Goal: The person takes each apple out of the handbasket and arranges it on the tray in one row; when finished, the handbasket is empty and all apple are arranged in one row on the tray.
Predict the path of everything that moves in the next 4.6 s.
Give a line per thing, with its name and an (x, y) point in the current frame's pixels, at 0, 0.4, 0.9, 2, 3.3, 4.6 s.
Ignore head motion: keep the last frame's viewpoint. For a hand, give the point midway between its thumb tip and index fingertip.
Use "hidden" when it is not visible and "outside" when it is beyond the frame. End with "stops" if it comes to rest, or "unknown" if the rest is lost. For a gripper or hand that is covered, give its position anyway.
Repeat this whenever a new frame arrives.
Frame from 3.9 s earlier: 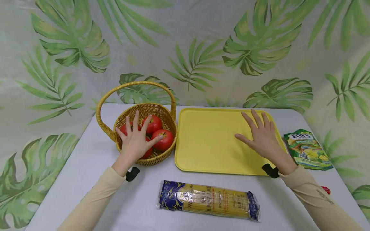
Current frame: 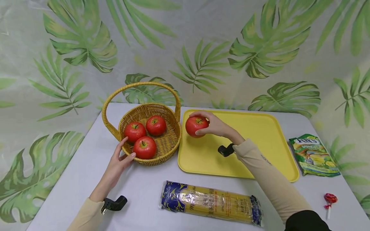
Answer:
red apple: (197, 126) (200, 131) (195, 134) stops
red apple: (145, 148) (145, 148) (145, 148) (145, 148) (145, 148) (205, 123)
right hand: (195, 124) (198, 130) (194, 134) (171, 128) (145, 145) (207, 118)

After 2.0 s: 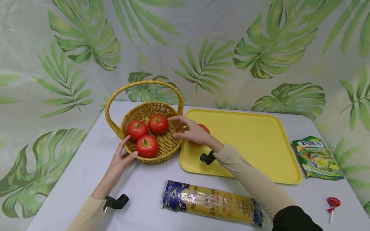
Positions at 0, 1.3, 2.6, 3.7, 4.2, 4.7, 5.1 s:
red apple: (147, 146) (147, 147) (208, 123) (223, 138) stops
right hand: (174, 128) (147, 144) (210, 118) (224, 133) (227, 130) (208, 123) (179, 122)

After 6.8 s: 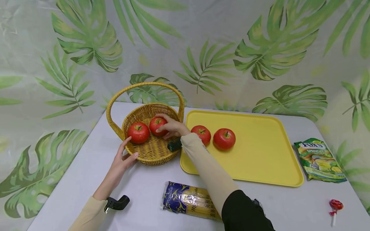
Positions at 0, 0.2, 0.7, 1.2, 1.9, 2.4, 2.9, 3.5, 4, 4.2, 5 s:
red apple: (160, 126) (160, 127) (160, 125) (171, 128) (216, 125) (246, 128) (250, 140) (249, 143) stops
right hand: (159, 123) (159, 123) (160, 120) (172, 123) (218, 121) (248, 123) (253, 135) (251, 140) (251, 131) (242, 129) (172, 125)

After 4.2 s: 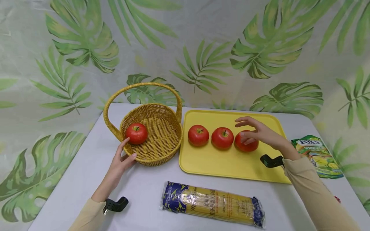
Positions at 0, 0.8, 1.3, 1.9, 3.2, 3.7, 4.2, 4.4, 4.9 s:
red apple: (136, 133) (136, 133) (136, 133) (137, 133) (157, 131) (188, 128) (230, 124) (246, 124) (274, 132)
right hand: (239, 128) (170, 125) (148, 122) (140, 127) (157, 125) (190, 122) (233, 119) (249, 119) (276, 126)

